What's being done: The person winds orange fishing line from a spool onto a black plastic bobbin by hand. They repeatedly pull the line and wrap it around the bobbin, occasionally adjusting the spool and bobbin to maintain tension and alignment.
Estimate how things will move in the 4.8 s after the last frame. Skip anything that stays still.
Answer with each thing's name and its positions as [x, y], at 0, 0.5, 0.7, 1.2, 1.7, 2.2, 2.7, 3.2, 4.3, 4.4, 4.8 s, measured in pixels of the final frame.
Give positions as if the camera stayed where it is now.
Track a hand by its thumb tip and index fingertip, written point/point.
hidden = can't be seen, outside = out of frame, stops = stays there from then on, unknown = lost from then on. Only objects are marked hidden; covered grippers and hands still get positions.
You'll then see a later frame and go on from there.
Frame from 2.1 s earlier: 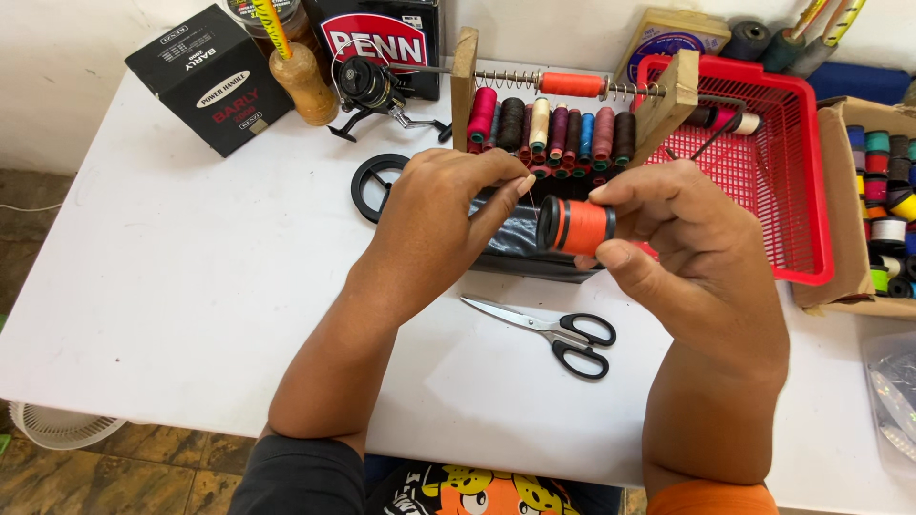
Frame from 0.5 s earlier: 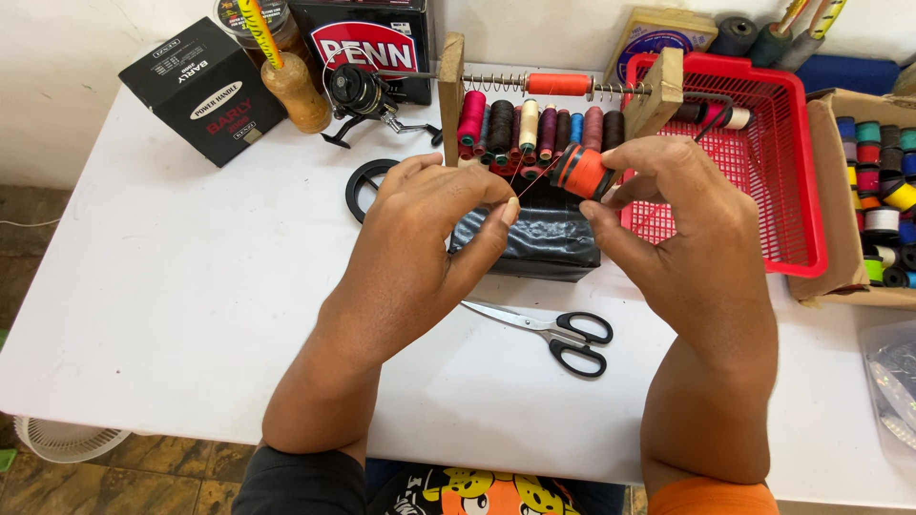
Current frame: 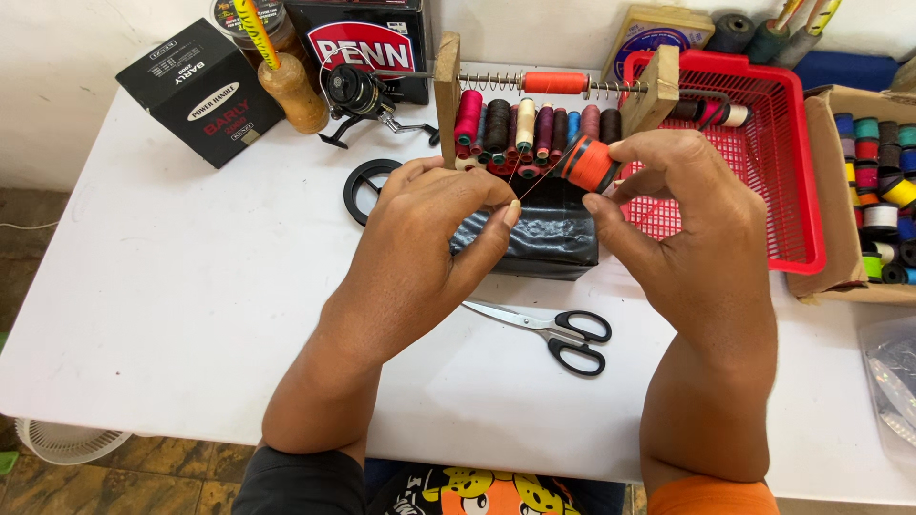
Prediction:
black bobbin wound with orange line: [590, 164] [595, 161] [596, 160] [582, 186] [561, 222] [538, 268] [537, 243] [557, 195] [572, 180] stops
left hand: [509, 208]/[507, 222] [520, 218]/[518, 224] [519, 217]/[519, 226] [524, 214]/[526, 218] [519, 205]/[522, 204] [503, 179]/[512, 176] [495, 178]/[503, 166] [490, 189]/[497, 196] [508, 209]/[514, 215] [512, 210]/[513, 217] [519, 213]/[519, 217]
right hand: [594, 198]/[615, 159] [597, 189]/[625, 153] [600, 187]/[628, 153] [595, 216]/[619, 168] [582, 252]/[595, 198] [565, 295]/[558, 241] [558, 268]/[553, 228] [566, 223]/[577, 185] [578, 207]/[592, 169] stops

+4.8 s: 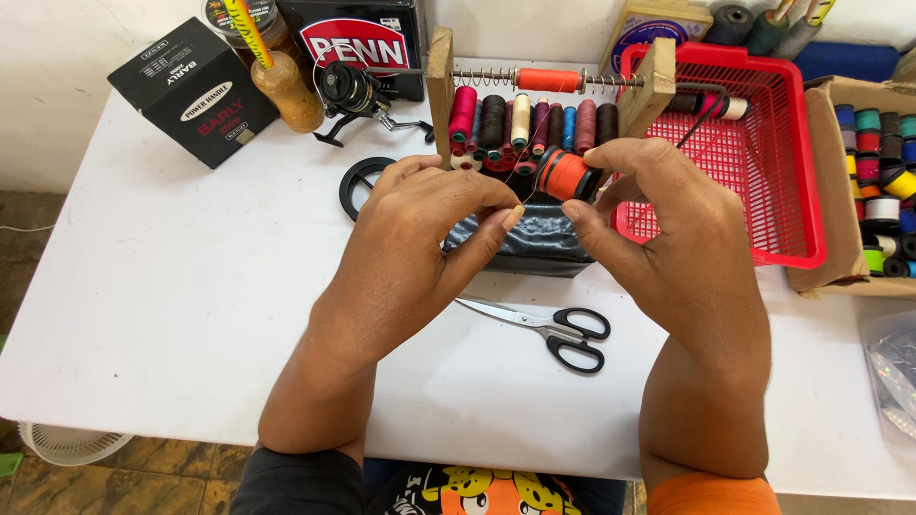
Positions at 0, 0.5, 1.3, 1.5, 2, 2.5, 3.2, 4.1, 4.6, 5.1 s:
black bobbin wound with orange line: [567, 176] [570, 174] [590, 155] [591, 159] [575, 180] [553, 238] [553, 191] [573, 166] [566, 177] [574, 165]
left hand: [512, 211]/[512, 216] [513, 210]/[511, 216] [506, 212]/[508, 218] [508, 213]/[508, 216] [507, 208]/[507, 211] [498, 189]/[502, 190] [494, 198]/[507, 189] [515, 204]/[518, 208] [531, 205]/[519, 202] [526, 201]/[519, 211]
right hand: [571, 201]/[586, 167] [573, 201]/[590, 163] [596, 184]/[619, 149] [601, 185]/[629, 147] [590, 206]/[612, 166] [582, 270]/[580, 209] [567, 217]/[577, 185] [577, 198]/[604, 157] [579, 211]/[600, 166] [585, 197]/[601, 153]

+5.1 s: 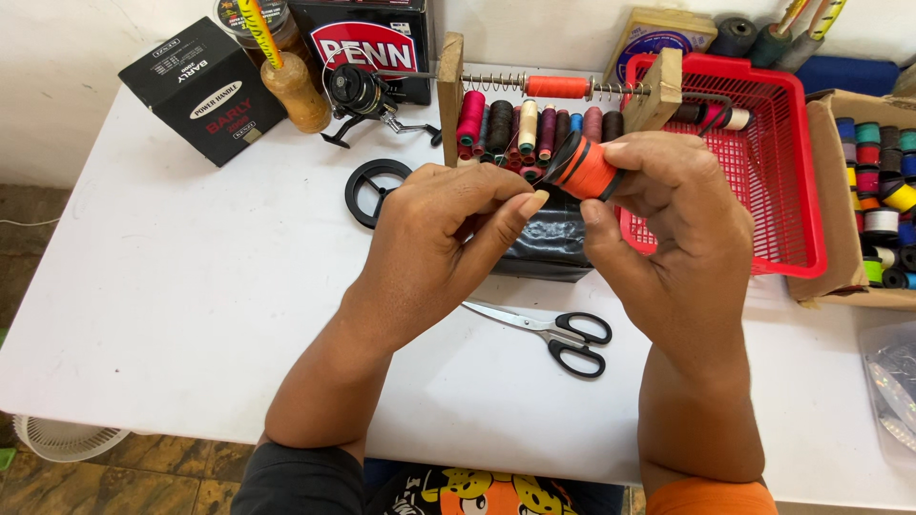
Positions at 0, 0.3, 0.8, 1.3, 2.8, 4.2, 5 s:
black bobbin wound with orange line: [584, 169] [579, 180] [584, 173] [583, 171] [572, 179] [557, 185] [558, 181]
left hand: [537, 202]/[530, 212] [542, 207]/[530, 210] [529, 197]/[527, 205] [535, 200]/[530, 211] [538, 207]/[527, 215] [531, 223]/[514, 227] [534, 221]/[521, 218]
right hand: [594, 200]/[611, 158] [588, 212]/[611, 165] [594, 205]/[615, 162] [592, 201]/[613, 158] [571, 203]/[581, 156] [567, 209]/[562, 166] [563, 205]/[561, 157]

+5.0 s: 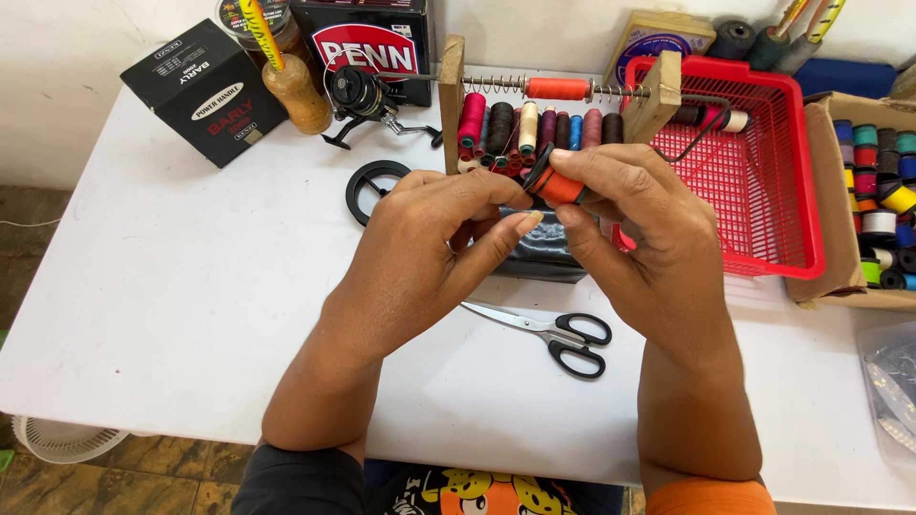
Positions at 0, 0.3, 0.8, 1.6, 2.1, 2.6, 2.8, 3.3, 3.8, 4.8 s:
black bobbin wound with orange line: [558, 182] [560, 179] [563, 182] [575, 175] [565, 181] [572, 175] stops
left hand: [535, 222]/[522, 219] [536, 221]/[523, 218] [538, 224]/[528, 214] [532, 220]/[533, 211] [532, 223]/[532, 209] [535, 226]/[535, 212] [533, 226]/[537, 212] [530, 223]/[536, 206] [533, 226]/[541, 205] [534, 224]/[545, 203]
right hand: [564, 205]/[561, 158] [566, 204]/[566, 161] [566, 205]/[558, 161] [583, 199]/[584, 152] [562, 206]/[564, 157] [575, 199]/[576, 152] [580, 199]/[568, 152] [576, 201]/[575, 159] [582, 200]/[577, 158] [586, 202]/[580, 152]

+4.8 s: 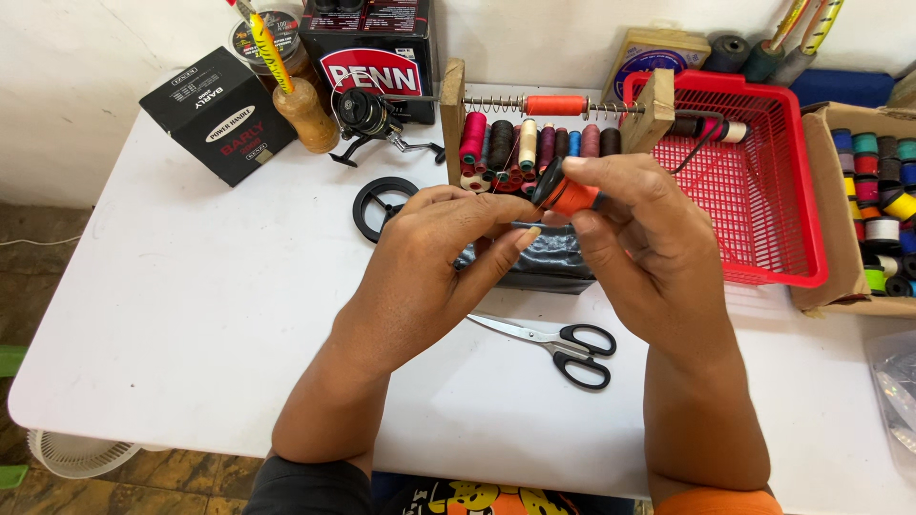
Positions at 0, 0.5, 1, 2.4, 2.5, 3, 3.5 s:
right hand: [582, 217]/[574, 170] [558, 218]/[561, 175] [554, 223]/[560, 174] [549, 223]/[544, 182] [551, 223]/[547, 174] [550, 221]/[541, 180] [569, 215]/[573, 154]

